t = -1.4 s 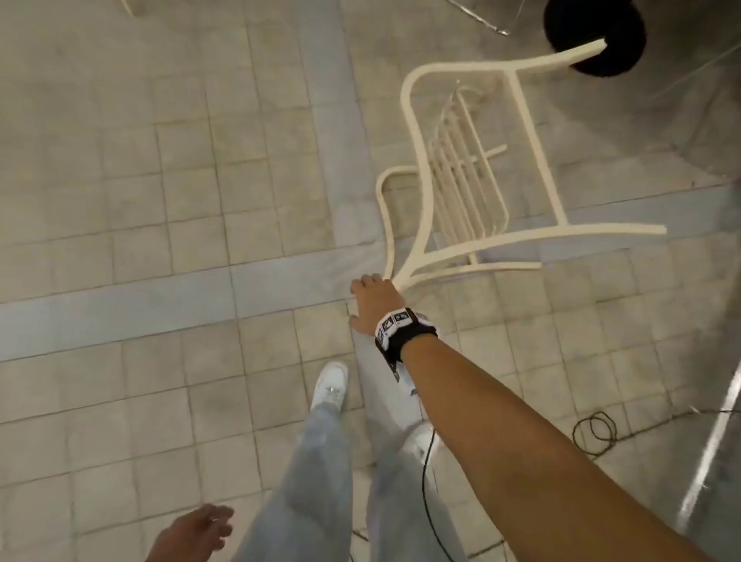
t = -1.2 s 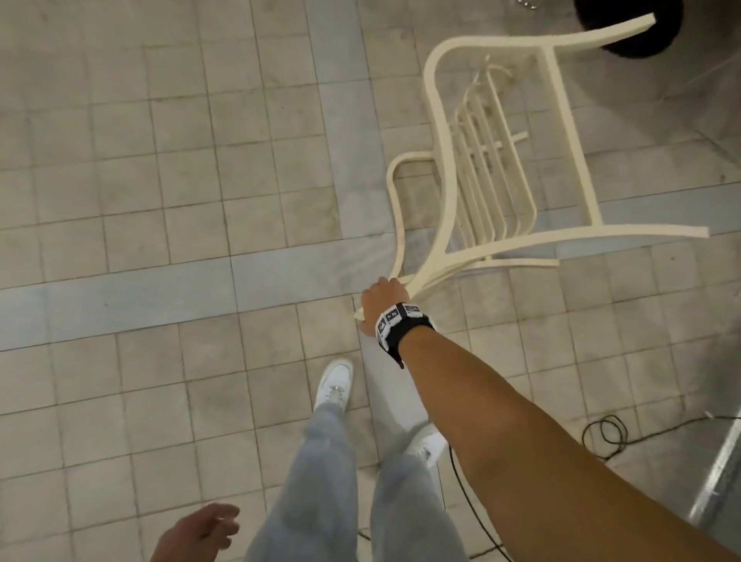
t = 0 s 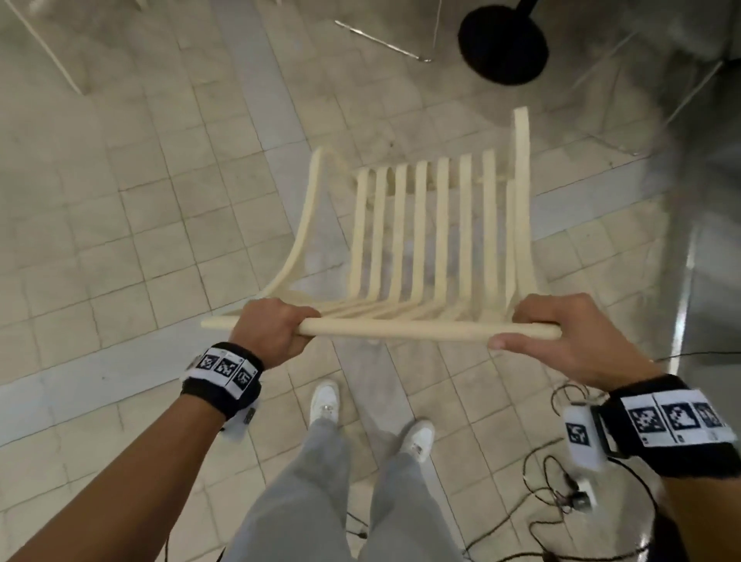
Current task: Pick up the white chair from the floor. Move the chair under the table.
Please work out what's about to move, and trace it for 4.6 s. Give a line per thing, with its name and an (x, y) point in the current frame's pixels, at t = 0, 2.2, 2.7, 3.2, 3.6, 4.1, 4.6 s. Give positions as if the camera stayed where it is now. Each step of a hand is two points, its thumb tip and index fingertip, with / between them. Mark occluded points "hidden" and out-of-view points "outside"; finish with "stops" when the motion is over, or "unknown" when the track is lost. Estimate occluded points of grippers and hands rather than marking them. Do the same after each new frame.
white slatted chair: (419, 249) hidden hidden (571, 8) outside outside outside

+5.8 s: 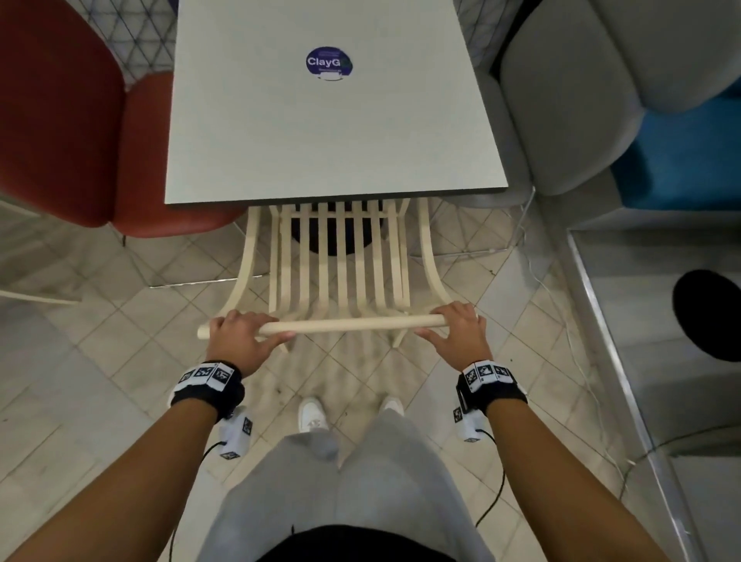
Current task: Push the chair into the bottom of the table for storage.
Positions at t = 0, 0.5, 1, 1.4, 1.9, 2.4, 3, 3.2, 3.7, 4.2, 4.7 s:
white slatted chair: (342, 269) (357, 266) (369, 257) (361, 261) (366, 269) (370, 277) (363, 267) stops
left hand: (292, 333)/(278, 326) (310, 331)/(295, 325) (316, 319)/(301, 314) (321, 318)/(297, 313) (331, 339)/(309, 335) (338, 350)/(312, 345) (321, 329)/(298, 325) (331, 333)/(317, 323) (331, 316)/(317, 314) stops
right hand: (415, 329)/(432, 319) (423, 321)/(440, 310) (428, 302)/(442, 293) (416, 295)/(438, 291) (432, 316)/(451, 315) (426, 334)/(440, 328) (410, 315)/(424, 313) (407, 315)/(421, 315) (408, 303)/(422, 302) (413, 305)/(424, 301) (414, 305)/(423, 303)

